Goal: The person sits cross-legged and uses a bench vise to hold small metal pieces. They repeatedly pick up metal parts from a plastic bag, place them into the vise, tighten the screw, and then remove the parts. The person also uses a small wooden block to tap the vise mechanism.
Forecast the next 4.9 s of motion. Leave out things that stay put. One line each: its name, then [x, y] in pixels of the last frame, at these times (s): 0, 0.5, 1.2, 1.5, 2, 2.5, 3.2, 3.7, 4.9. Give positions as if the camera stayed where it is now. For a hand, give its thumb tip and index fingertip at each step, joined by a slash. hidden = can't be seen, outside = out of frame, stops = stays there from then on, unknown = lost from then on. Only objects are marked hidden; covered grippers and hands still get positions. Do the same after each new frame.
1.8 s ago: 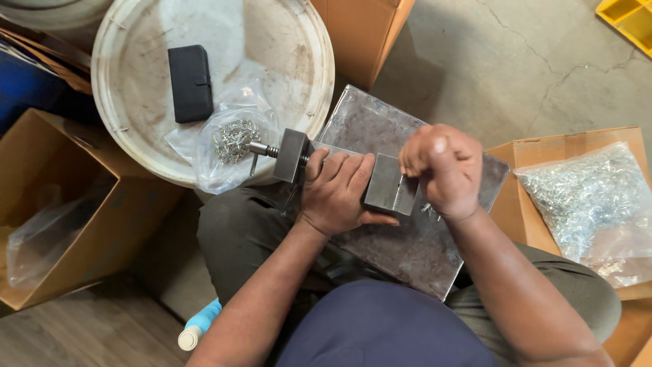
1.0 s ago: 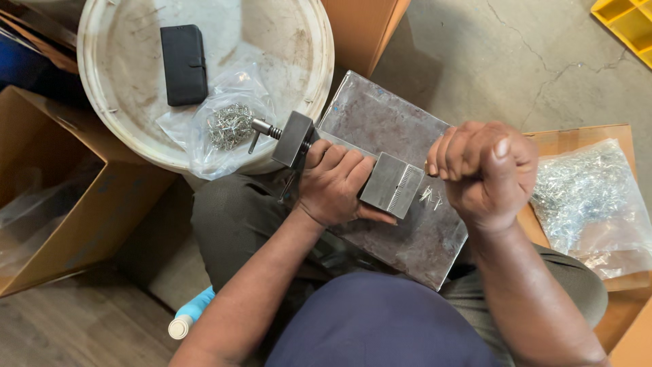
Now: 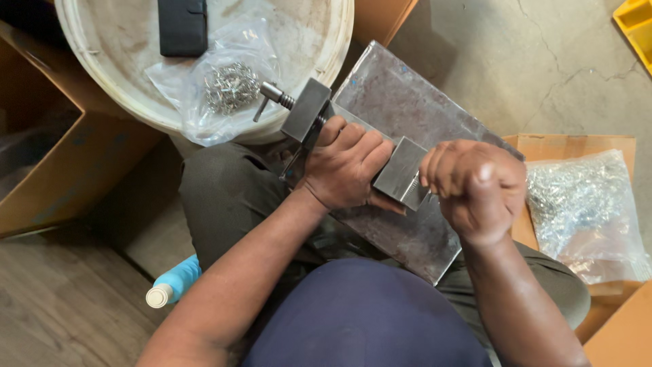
brass-coloured bar block: hidden hidden hidden hidden hidden hidden hidden [468, 153] [407, 114]
steel vise screw with T-handle: [271, 92] [271, 92] [271, 92] [271, 92] [271, 92] [271, 92] [271, 92] [271, 92] [291, 94]
left hand: [409, 209]/[384, 147] [410, 203]/[387, 143] [410, 206]/[384, 144] [409, 206]/[383, 142] [412, 205]/[387, 142] [406, 206]/[385, 142] [409, 205]/[385, 145] [410, 206]/[388, 145] [274, 40]/[295, 38]
right hand: [486, 172]/[461, 196] [453, 198]/[438, 220] [482, 194]/[455, 213] [497, 184]/[463, 202] [477, 137]/[453, 165] [511, 172]/[469, 185] [496, 125]/[463, 155] [543, 107]/[489, 143] [363, 197]/[416, 110]

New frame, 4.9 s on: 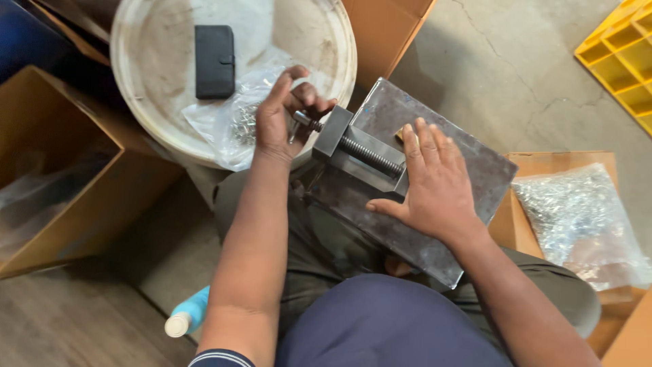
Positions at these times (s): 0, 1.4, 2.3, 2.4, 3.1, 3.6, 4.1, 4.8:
steel vise screw with T-handle: [303, 119] [310, 117] [300, 109] [300, 109] [274, 106] stops
left hand: [284, 76]/[301, 74] [322, 97]/[325, 93] [297, 108]/[298, 101] [294, 108]/[294, 100] [380, 189]/[400, 199] [378, 183]/[403, 191] [382, 183]/[402, 190] [316, 164]/[326, 174]
right hand: [370, 205]/[409, 125] [382, 194]/[403, 133] [380, 187]/[401, 125] [378, 185]/[399, 122] [408, 207]/[434, 139] [394, 226]/[417, 159] [413, 234]/[436, 190] [449, 227]/[452, 210]

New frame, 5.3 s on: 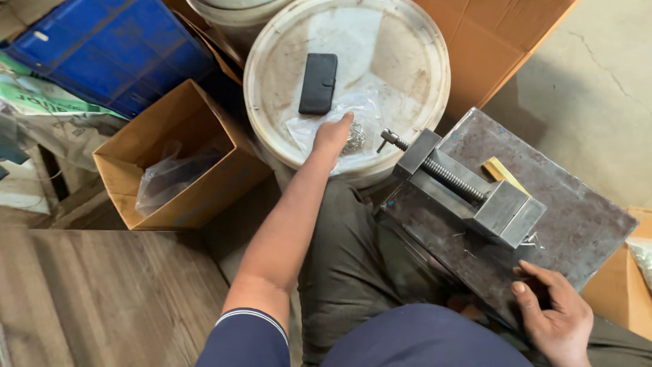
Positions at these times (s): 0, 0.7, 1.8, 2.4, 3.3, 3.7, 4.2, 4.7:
left hand: [352, 115]/[347, 131] [341, 122]/[350, 135] [327, 171]/[316, 155] [397, 248]/[422, 264] [322, 102]/[336, 112] [328, 148]/[334, 146] [362, 225]/[361, 220] [487, 290]/[482, 282]
right hand: [518, 283]/[527, 265] [503, 266]/[503, 256] [440, 256]/[445, 247] [446, 289]/[444, 277] [538, 296]/[536, 285] [519, 257]/[521, 239] [499, 269]/[500, 260] [527, 266]/[530, 255]

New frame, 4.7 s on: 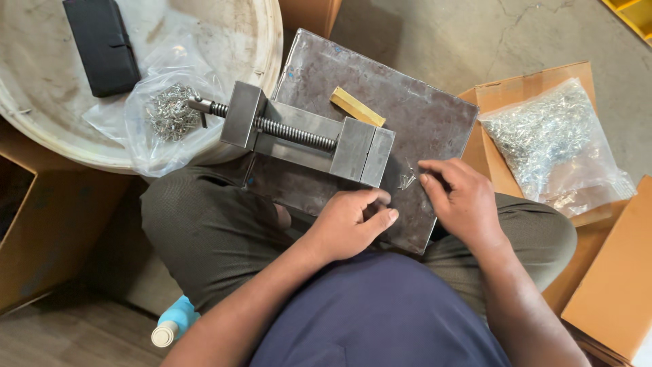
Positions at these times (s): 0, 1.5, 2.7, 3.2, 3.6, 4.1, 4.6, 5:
small metal pin: hidden [401, 161] [377, 149] [377, 149] [377, 149] [377, 149] hidden hidden
small metal pin: hidden hidden hidden hidden [399, 192] [410, 196] [391, 146] [388, 150]
right hand: [423, 178]/[424, 165] [409, 163]/[412, 157] [424, 186]/[422, 174] [409, 183]/[410, 178] [404, 194]/[407, 189] [416, 200]/[417, 194] [398, 151]/[399, 144] [394, 155]/[393, 146]

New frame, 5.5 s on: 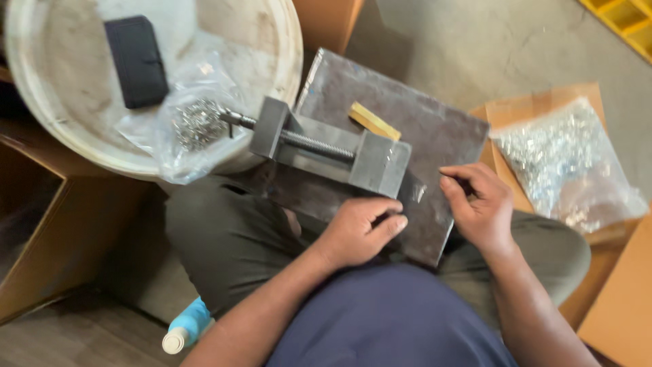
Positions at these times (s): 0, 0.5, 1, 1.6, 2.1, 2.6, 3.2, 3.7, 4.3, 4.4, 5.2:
small metal pin: hidden hidden hidden [418, 189] [408, 207] [426, 192] [406, 154] [393, 147] [393, 147] hidden hidden
small metal pin: hidden hidden hidden hidden hidden hidden hidden hidden [419, 200] [412, 205] [410, 210]
right hand: [444, 176]/[445, 168] [417, 194]/[418, 183] [426, 192]/[426, 187] [425, 185]/[428, 182] [414, 207]/[412, 202] [430, 195]/[432, 189] [411, 158]/[411, 151] [444, 180]/[443, 172] [424, 200]/[428, 196] [421, 206]/[425, 202] [417, 217]/[415, 208]

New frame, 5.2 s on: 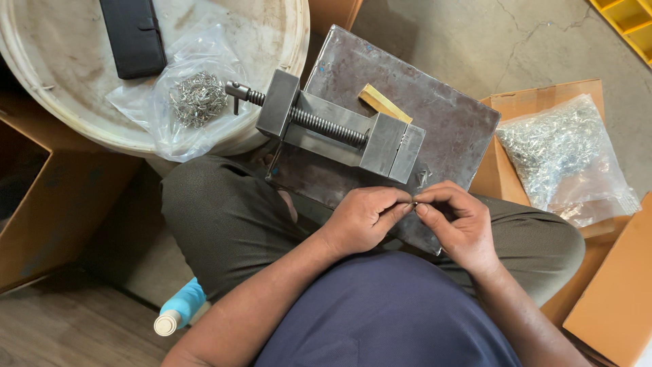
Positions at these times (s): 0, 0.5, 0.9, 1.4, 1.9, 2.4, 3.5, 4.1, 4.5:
small metal pin: [414, 203] [415, 208] [415, 208] [409, 209] [406, 211] [406, 215] [404, 216] [404, 208] [404, 205]
left hand: [409, 209]/[409, 204] [412, 213]/[411, 208] [412, 215]/[413, 208] [406, 212]/[408, 219] [403, 215]/[403, 222] [403, 219]/[402, 221] [401, 222]/[398, 222] [400, 210]/[398, 217] [400, 207]/[399, 213]
right hand: [420, 211]/[418, 201] [421, 216]/[418, 199] [421, 220]/[418, 200] [415, 214]/[415, 205] [413, 212]/[413, 205] [411, 214]/[412, 207] [409, 215]/[412, 213] [407, 210]/[413, 204] [410, 208]/[410, 203]

